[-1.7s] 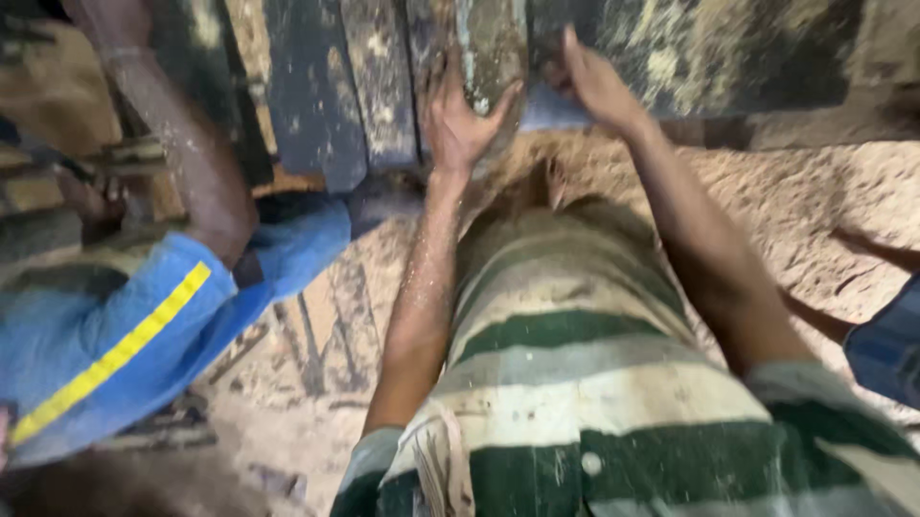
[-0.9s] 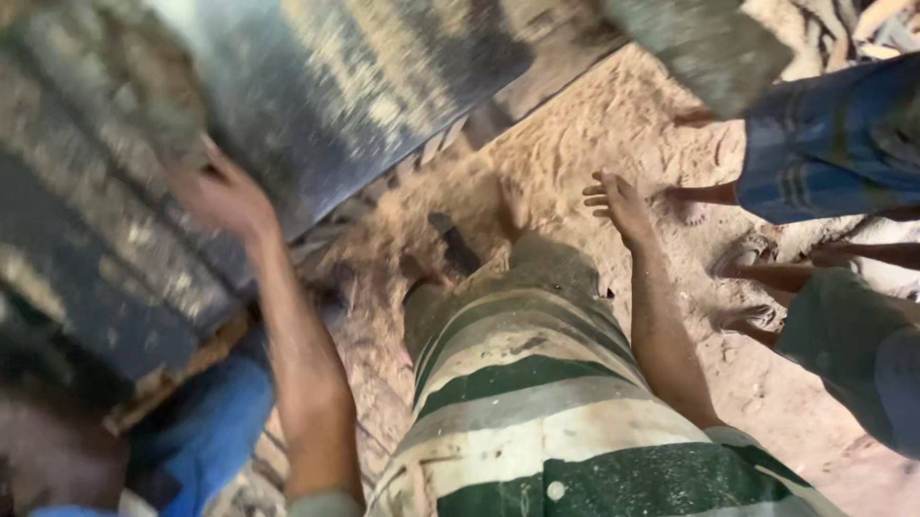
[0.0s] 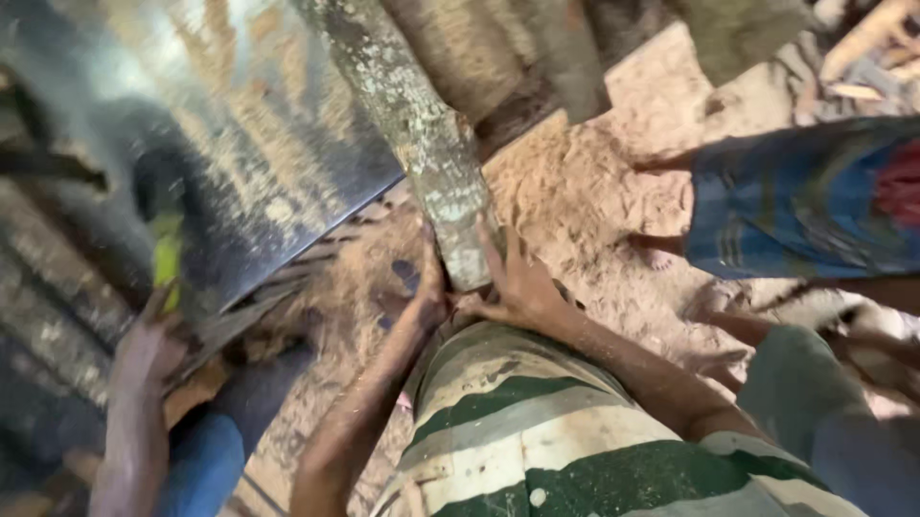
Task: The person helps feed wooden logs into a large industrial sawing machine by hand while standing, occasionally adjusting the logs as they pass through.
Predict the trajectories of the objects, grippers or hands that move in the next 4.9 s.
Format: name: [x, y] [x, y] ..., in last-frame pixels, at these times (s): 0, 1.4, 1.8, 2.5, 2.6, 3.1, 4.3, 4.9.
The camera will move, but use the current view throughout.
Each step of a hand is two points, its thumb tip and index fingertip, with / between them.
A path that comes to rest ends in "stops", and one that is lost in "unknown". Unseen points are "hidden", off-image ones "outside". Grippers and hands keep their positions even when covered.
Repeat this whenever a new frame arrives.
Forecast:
thick knobby log with pale lichen patches: [402, 108] [306, 436] [355, 451] [487, 191] [487, 165] [483, 101] [528, 47] [532, 24]
left hand: [434, 230]/[471, 228] [449, 471]/[401, 500] [471, 473]/[441, 492] [511, 321]/[503, 316] [519, 306]/[513, 308] [516, 241]/[496, 252] [542, 154]/[550, 160] [541, 120]/[547, 126]
right hand: [474, 298]/[489, 225] [427, 473]/[406, 419] [463, 442]/[444, 423] [532, 305]/[526, 310] [537, 289]/[535, 289] [534, 215]/[545, 221] [561, 136]/[565, 151] [563, 105]/[563, 114]

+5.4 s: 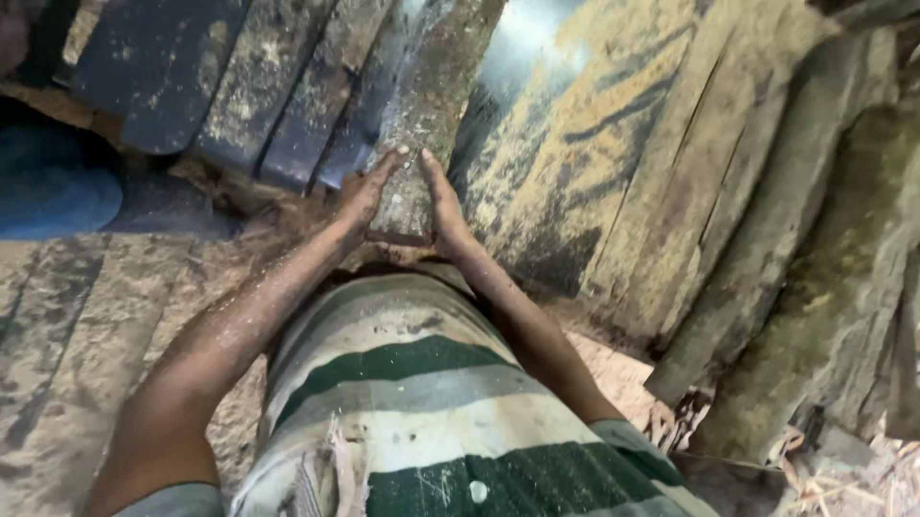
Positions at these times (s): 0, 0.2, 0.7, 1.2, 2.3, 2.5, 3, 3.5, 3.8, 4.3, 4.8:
thick knobby log with pale lichen patches: [436, 93] [446, 63] outside outside outside outside [204, 80] [173, 80] [186, 64] [194, 83] [220, 42]
left hand: [402, 155]/[401, 159] [424, 101]/[414, 117] [242, 225]/[237, 214] [48, 342]/[56, 339] [188, 105]/[222, 111] [123, 155]/[172, 175] [119, 353]/[73, 281] [149, 371]/[110, 291] [152, 376]/[112, 293] [138, 354]/[111, 284] [107, 296]/[87, 212]
right hand: [430, 155]/[420, 153] [459, 106]/[451, 121] outside [407, 37]/[408, 38] [212, 50]/[280, 52] [204, 113]/[270, 107] [135, 136]/[247, 101] [145, 131]/[249, 101] [163, 121]/[247, 87] [170, 103]/[257, 85] [223, 72]/[293, 59]

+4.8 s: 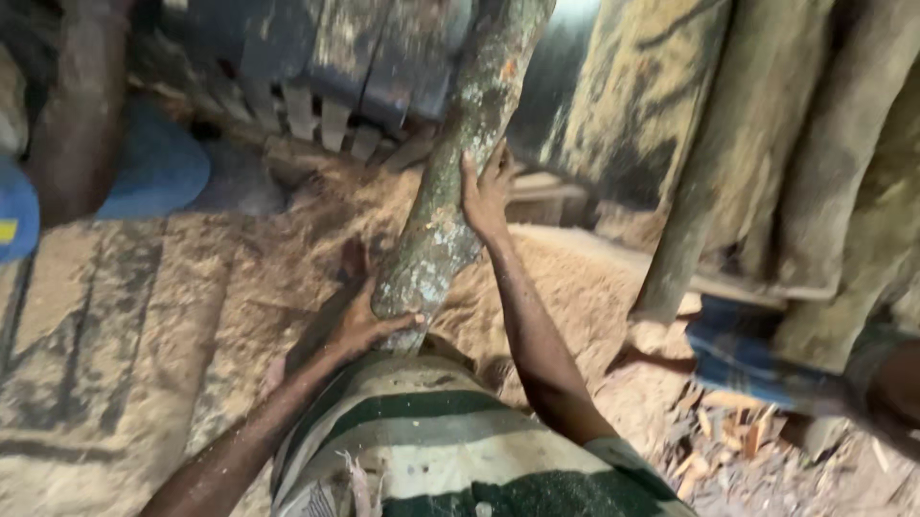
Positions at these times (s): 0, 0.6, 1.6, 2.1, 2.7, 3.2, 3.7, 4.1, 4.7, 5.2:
thick knobby log with pale lichen patches: [471, 144] [510, 80] [431, 28] [415, 83] [394, 160] [263, 219] [299, 303] [298, 304] [278, 282] [265, 194]
left hand: [416, 322]/[387, 265] [472, 210]/[432, 157] [373, 184]/[355, 168] [251, 373]/[247, 376] [213, 300]/[203, 295] [212, 312]/[266, 322] [215, 456]/[258, 450] [223, 444]/[262, 437] [235, 431]/[283, 430] [220, 331]/[273, 333]
right hand: [469, 162]/[505, 141] [529, 74]/[551, 65] [465, 43]/[460, 27] [399, 115]/[397, 100] [432, 236]/[437, 219] [292, 320]/[287, 297] [306, 272]/[347, 243] [310, 258]/[352, 235] [277, 236]/[329, 206] [264, 115]/[322, 104]

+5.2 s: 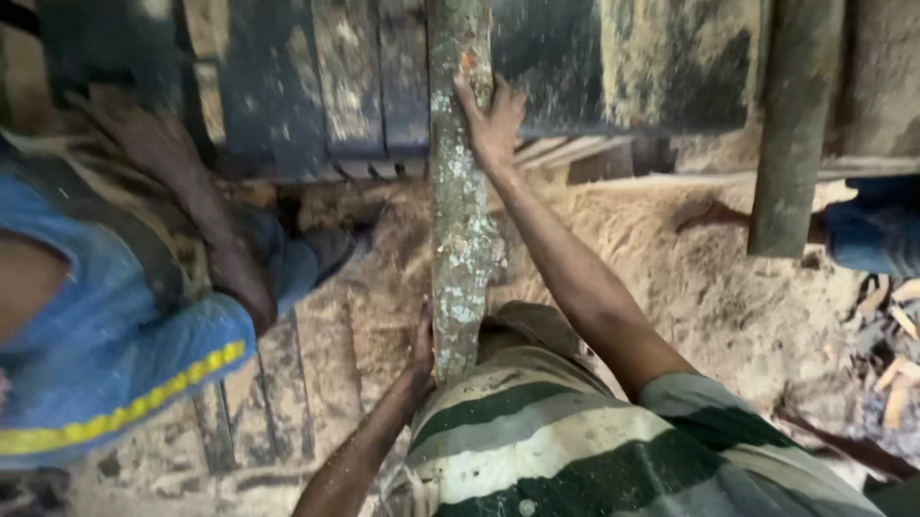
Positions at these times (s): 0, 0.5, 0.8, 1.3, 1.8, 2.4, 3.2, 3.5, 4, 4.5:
thick knobby log with pale lichen patches: [461, 165] [491, 115] [473, 96] [389, 7] hidden hidden hidden hidden hidden hidden
slender gray-green log: [795, 122] [795, 122] [795, 122] [795, 122] [795, 122] [651, 164] [563, 97] [551, 93] [451, 178] [494, 238]
left hand: [426, 302]/[468, 305] [465, 273]/[442, 236] [435, 174]/[435, 156] outside [417, 242]/[413, 231] [466, 286]/[460, 279] [522, 218]/[532, 215] [524, 211]/[530, 209] [434, 352]/[428, 332] [513, 403]/[509, 392]
right hand: [459, 88]/[503, 74] [485, 218]/[530, 158] [471, 140]/[519, 83] [563, 167]/[582, 140] [672, 214]/[711, 198] [628, 226]/[618, 216] [549, 217]/[573, 179] [553, 218]/[543, 197] [402, 323]/[459, 255] [477, 362]/[518, 311]

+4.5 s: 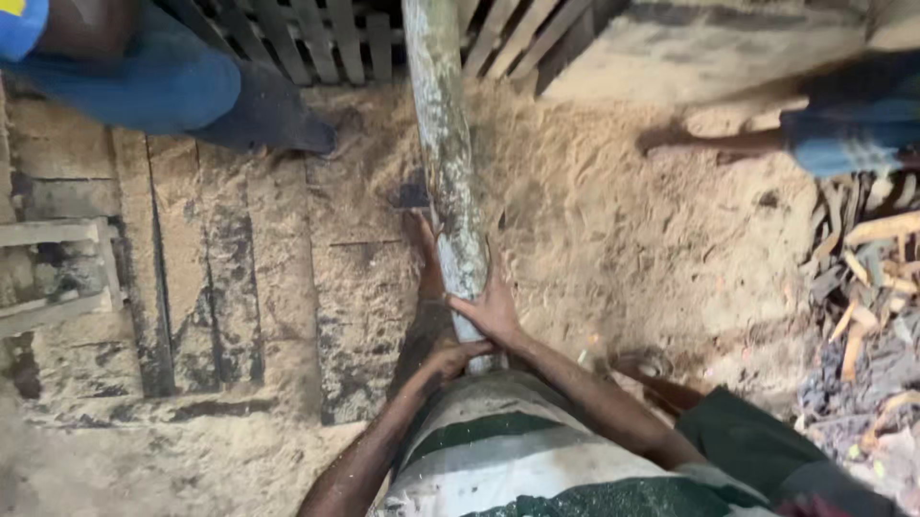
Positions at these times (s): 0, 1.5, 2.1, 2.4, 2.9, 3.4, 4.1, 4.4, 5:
slender gray-green log: [446, 158] [512, 88] outside outside outside outside outside outside [361, 23]
left hand: [489, 358]/[484, 350] [524, 282]/[523, 271] [530, 183]/[521, 171] [528, 139]/[515, 128] [551, 69]/[512, 46] [565, 43]/[536, 26] [104, 324]/[101, 304] [36, 318]/[36, 296] [85, 210]/[97, 191]
right hand: [447, 309]/[482, 254] [494, 228]/[538, 168] [502, 117]/[538, 58] [497, 79]/[543, 26] [521, 9]/outside [562, 47]/[564, 30] [373, 61]/[390, 43] [456, 179]/[453, 167] [361, 143]/[395, 104]

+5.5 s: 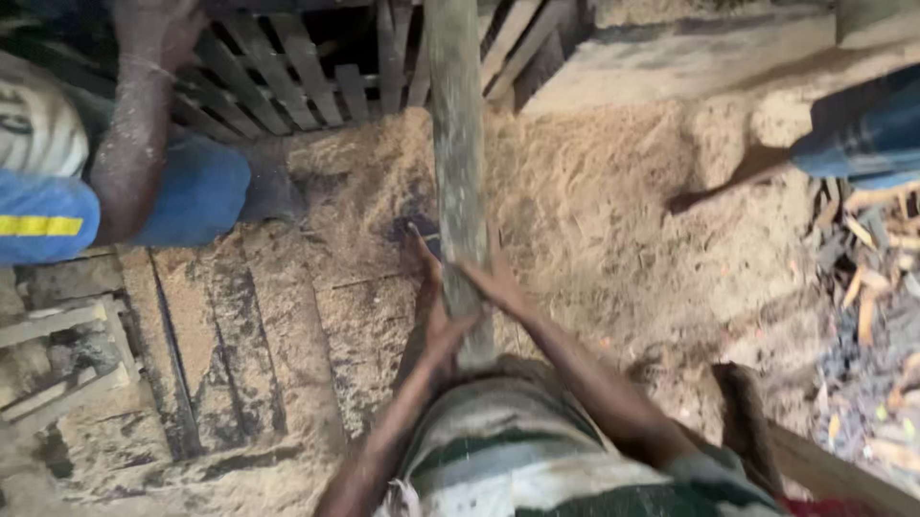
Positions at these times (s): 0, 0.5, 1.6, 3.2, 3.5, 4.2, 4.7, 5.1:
slender gray-green log: [459, 158] [466, 162] [527, 81] hidden hidden [543, 34] [479, 136] [517, 164]
left hand: [484, 316]/[461, 286] [506, 311]/[480, 287] [547, 235]/[499, 198] [505, 177]/[498, 173] [444, 244]/[440, 244] [474, 226]/[467, 216] [490, 256]/[490, 244] [536, 308]/[526, 295]
right hand: [455, 266]/[484, 223] [474, 266]/[501, 222] [531, 163]/[549, 141] unknown

